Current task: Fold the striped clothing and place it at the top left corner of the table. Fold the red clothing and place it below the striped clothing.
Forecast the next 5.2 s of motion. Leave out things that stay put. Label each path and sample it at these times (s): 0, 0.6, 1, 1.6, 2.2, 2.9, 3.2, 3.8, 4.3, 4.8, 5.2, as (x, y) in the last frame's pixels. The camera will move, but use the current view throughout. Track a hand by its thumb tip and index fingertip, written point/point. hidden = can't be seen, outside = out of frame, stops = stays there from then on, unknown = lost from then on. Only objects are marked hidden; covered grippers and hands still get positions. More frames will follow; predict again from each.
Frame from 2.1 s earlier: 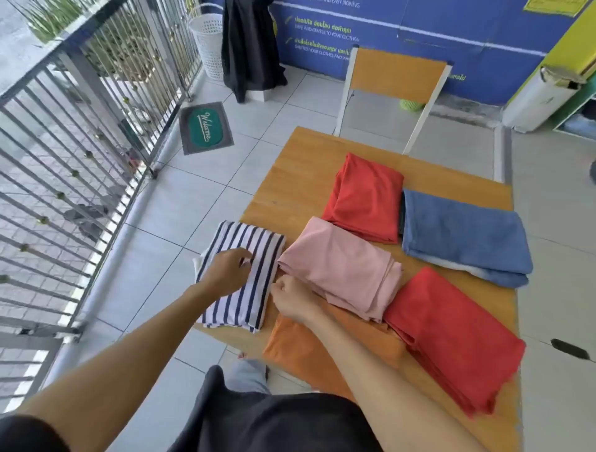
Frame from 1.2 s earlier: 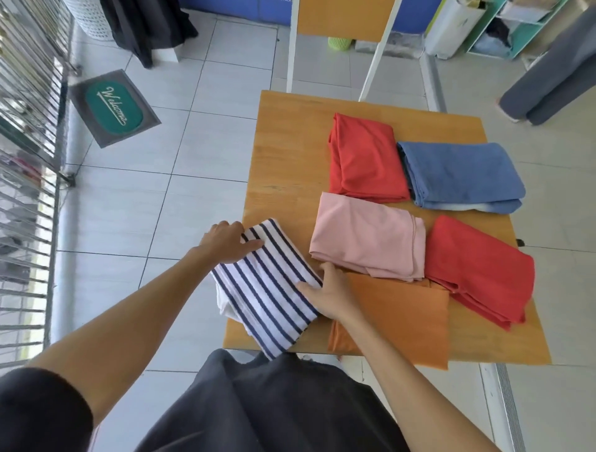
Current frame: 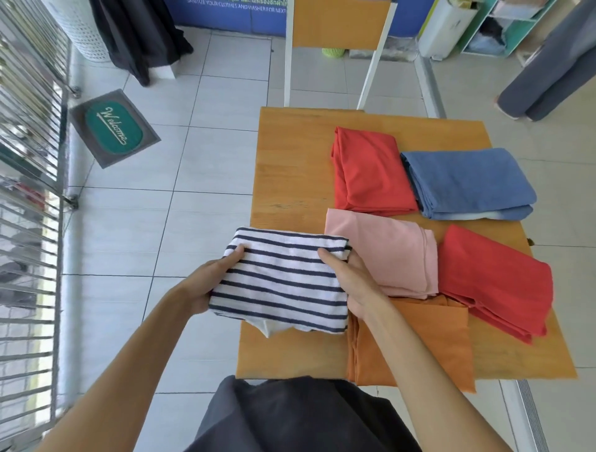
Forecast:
navy and white striped garment: (282, 280) (294, 187) (293, 117) (301, 128) stops
folded red garment: (371, 172) (371, 172) (371, 172) (371, 172) (371, 172) (371, 172) (371, 172) (371, 172) (381, 169) (389, 180) (342, 169)
left hand: (248, 249)/(255, 266) (263, 158)/(266, 178) (260, 103)/(260, 117) (264, 123)/(257, 125) (269, 126)/(262, 130) (270, 131)/(258, 129) (274, 138)/(259, 129) (325, 179)/(316, 178) (376, 169)/(359, 179) (340, 164)/(335, 184) (291, 146)/(315, 171)
right hand: (316, 249)/(313, 247) (311, 171)/(327, 165) (312, 93)/(323, 98) (325, 114)/(337, 127) (328, 117)/(337, 129) (326, 118)/(337, 131) (344, 127)/(347, 126) (390, 192)/(403, 194) (397, 176)/(390, 196) (403, 171)/(410, 174) (371, 148)/(360, 146)

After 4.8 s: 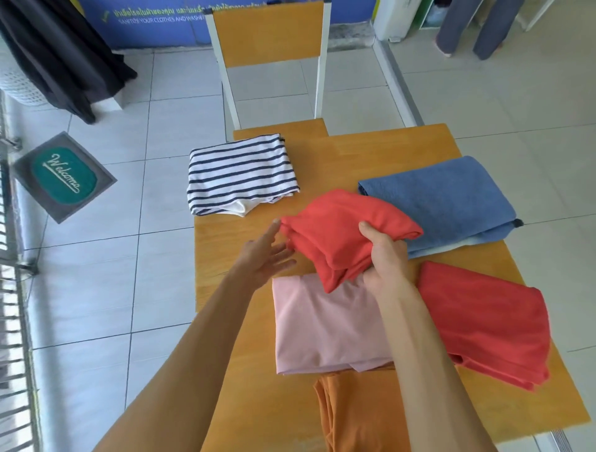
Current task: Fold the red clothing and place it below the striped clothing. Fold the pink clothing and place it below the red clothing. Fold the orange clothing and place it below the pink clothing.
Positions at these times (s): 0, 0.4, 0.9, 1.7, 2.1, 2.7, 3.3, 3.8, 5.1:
folded red garment: (343, 235) (280, 240) (250, 237) stops
folded pink garment: (331, 326) (331, 326) (331, 326) (331, 326) (334, 315) (258, 326) (257, 326) (257, 334) (257, 334)
folded orange garment: (365, 412) (365, 412) (365, 412) (365, 412) (365, 412) (365, 412) (365, 412) (365, 412) (295, 449)
left hand: (284, 222)/(285, 240) (217, 218)/(254, 238) (211, 246)/(211, 242) (246, 300)/(242, 310) (297, 303)/(286, 318) (217, 330)/(215, 325) (207, 336)/(196, 325) (259, 387)/(254, 365) outside
right hand: (355, 225)/(366, 221) (305, 221)/(295, 213) (281, 223)/(286, 216) (357, 264)/(362, 254) (359, 291)/(395, 293) (293, 294)/(305, 300) (299, 296)/(317, 296) (347, 338)/(352, 328) (352, 415)/(359, 432)

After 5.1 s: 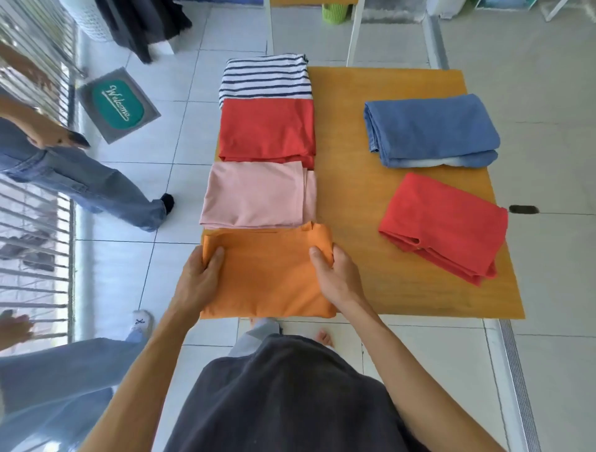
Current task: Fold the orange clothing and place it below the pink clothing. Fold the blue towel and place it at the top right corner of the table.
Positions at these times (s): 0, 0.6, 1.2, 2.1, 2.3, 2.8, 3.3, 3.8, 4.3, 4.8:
folded orange garment: (267, 272) (236, 269) (240, 271) (343, 139) stops
folded blue towel: (431, 131) (431, 131) (431, 131) (431, 131) (431, 131) (431, 131) (419, 134) (422, 131) (382, 118) (363, 80)
left hand: (219, 247)/(219, 259) (194, 244)/(194, 244) (198, 248)/(191, 234) (370, 221)/(369, 210) (375, 195)/(372, 190) (375, 141)/(371, 146) (379, 132)/(368, 140) (395, 124)/(382, 149) (345, 109)/(338, 119) (327, 79)/(321, 84)
right hand: (315, 248)/(318, 263) (294, 249)/(301, 261) (300, 251)/(303, 258) (440, 209)/(430, 215) (459, 180)/(448, 190) (460, 148)/(467, 154) (467, 121)/(489, 135) (456, 120)/(464, 142) (420, 97)/(419, 113) (401, 64)/(398, 76)

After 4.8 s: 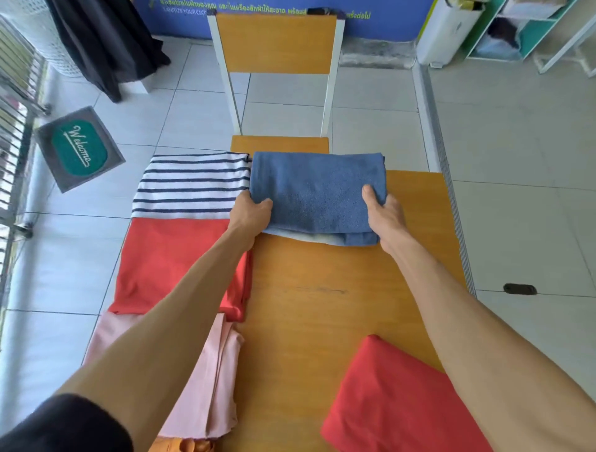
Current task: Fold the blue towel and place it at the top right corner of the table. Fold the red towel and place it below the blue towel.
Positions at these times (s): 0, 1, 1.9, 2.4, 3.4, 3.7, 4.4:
folded red towel: (400, 405) (400, 405) (334, 359) (304, 285) (311, 291) (312, 293) (299, 295)
left hand: (268, 200)/(263, 201) (356, 371)/(340, 367) (285, 338)/(282, 353) (253, 293)/(246, 282) (286, 315)/(266, 284) (285, 315)/(267, 284) (258, 306)/(255, 269)
right hand: (366, 184)/(363, 196) (428, 352)/(442, 345) (387, 327)/(396, 339) (353, 271)/(358, 274) (343, 281)/(372, 272) (351, 281)/(369, 275) (313, 279)/(334, 259)

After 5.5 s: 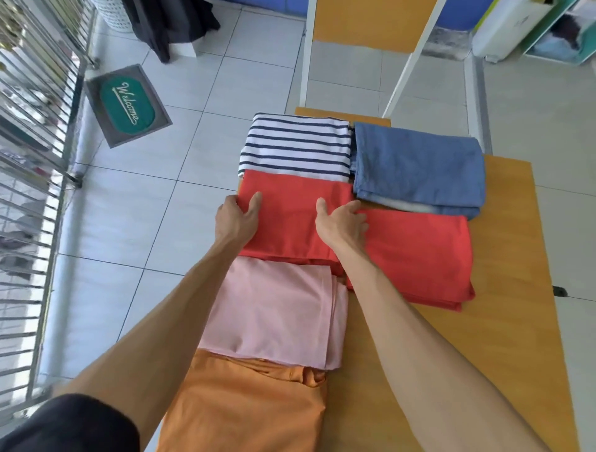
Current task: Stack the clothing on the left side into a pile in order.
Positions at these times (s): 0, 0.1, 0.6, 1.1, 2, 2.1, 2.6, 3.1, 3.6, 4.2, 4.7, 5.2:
folded red garment: (291, 216) (289, 216) (285, 211) (297, 121) (291, 144) stops
folded pink garment: (277, 313) (277, 313) (277, 313) (277, 313) (277, 313) (277, 313) (276, 311) (294, 215) (295, 98) (294, 120) (293, 138) (293, 138)
left hand: (257, 193)/(243, 203) (251, 189)/(245, 209) (252, 178)/(242, 207) (260, 91)/(249, 123) (218, 208)/(218, 199) (212, 238)/(208, 227) (234, 271)/(220, 298) (242, 172)/(229, 204) (257, 62)/(248, 90) (253, 96)/(244, 121) (231, 214)/(222, 222) (216, 351)/(189, 355)
right hand: (322, 199)/(361, 204) (322, 198)/(357, 207) (325, 188)/(329, 212) (348, 96)/(345, 120) (348, 176)/(357, 172) (347, 214)/(357, 215) (319, 291)/(335, 310) (351, 195)/(351, 232) (347, 73)/(345, 105) (340, 114)/(351, 135) (334, 218)/(347, 211) (304, 363)/(326, 358)

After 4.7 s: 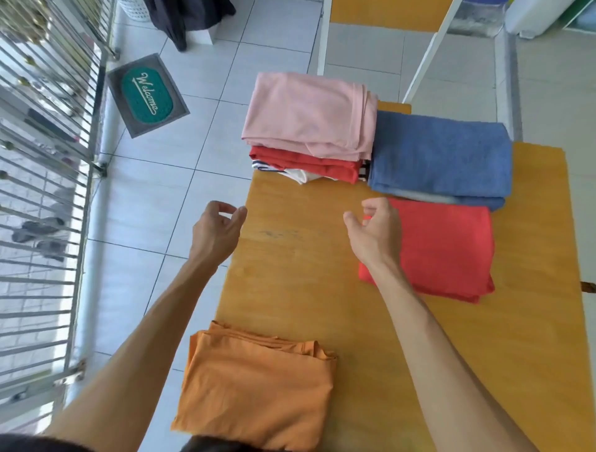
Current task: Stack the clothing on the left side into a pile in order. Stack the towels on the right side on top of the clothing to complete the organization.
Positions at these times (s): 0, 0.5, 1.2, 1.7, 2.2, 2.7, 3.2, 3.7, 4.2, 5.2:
folded orange garment: (256, 387) (261, 406) (290, 360) (295, 275) (307, 89) (309, 111) (311, 113) (308, 108) stops
folded red towel: (436, 249) (436, 249) (436, 249) (436, 249) (436, 249) (436, 249) (436, 249) (436, 249) (436, 249) (396, 268)
left hand: (244, 207)/(236, 215) (231, 339)/(206, 342) (241, 320)/(224, 330) (236, 223)/(239, 252) (253, 34)/(257, 57) (259, 78)/(254, 96) (258, 87)/(250, 105) (323, 135)/(324, 123) (378, 223)/(365, 214) (349, 227)/(338, 247)
right hand: (347, 212)/(361, 204) (316, 354)/(338, 350) (346, 317)/(356, 313) (367, 238)/(368, 258) (386, 51)/(382, 68) (372, 80)/(371, 94) (368, 79)/(372, 106) (377, 125)/(384, 138) (450, 202)/(456, 209) (441, 230)/(429, 244)

